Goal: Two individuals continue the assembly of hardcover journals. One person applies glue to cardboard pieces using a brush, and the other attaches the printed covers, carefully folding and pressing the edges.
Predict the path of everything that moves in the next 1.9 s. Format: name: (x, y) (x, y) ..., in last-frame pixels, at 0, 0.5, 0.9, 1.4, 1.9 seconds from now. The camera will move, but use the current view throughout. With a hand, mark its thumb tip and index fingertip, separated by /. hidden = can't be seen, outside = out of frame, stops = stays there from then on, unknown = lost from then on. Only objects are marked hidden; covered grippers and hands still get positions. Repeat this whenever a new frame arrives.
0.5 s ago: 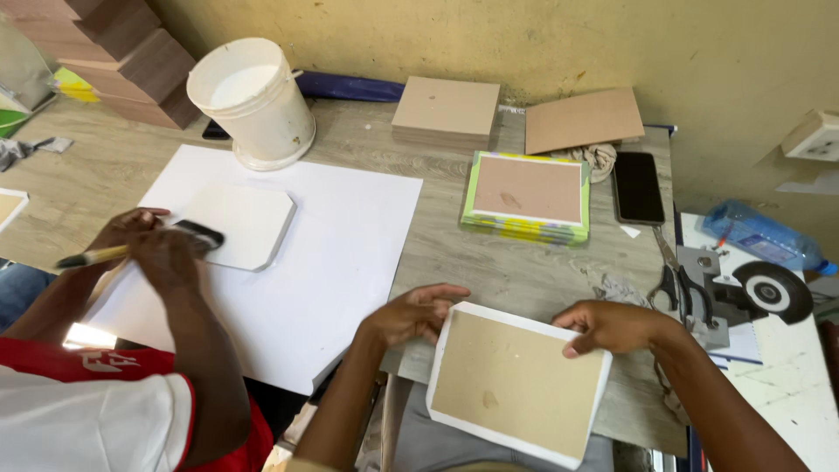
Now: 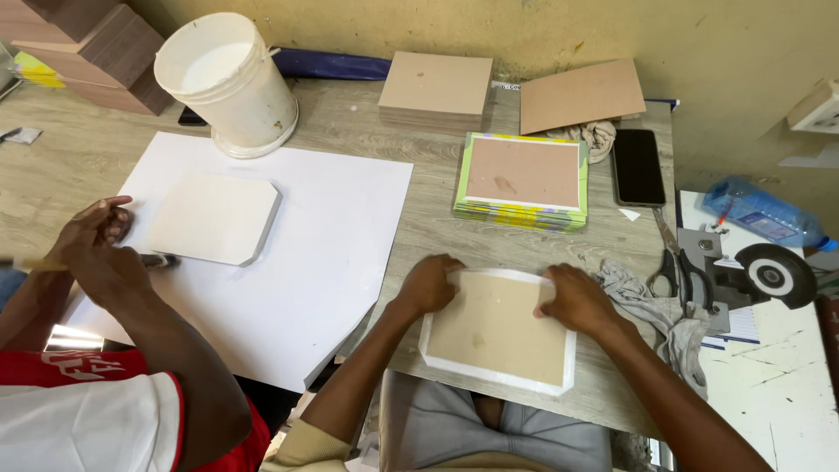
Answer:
grey wiping cloth: (662, 319) (662, 319) (653, 299) (574, 257) (583, 260)
left hand: (456, 289)/(465, 270) (508, 307)/(517, 277) (503, 313)/(517, 288) (504, 317)/(506, 306) (507, 314)/(507, 282)
right hand: (542, 319)/(543, 288) (533, 313)/(537, 284) (599, 294)/(592, 277) (546, 295)/(524, 305) (555, 297)/(543, 308)

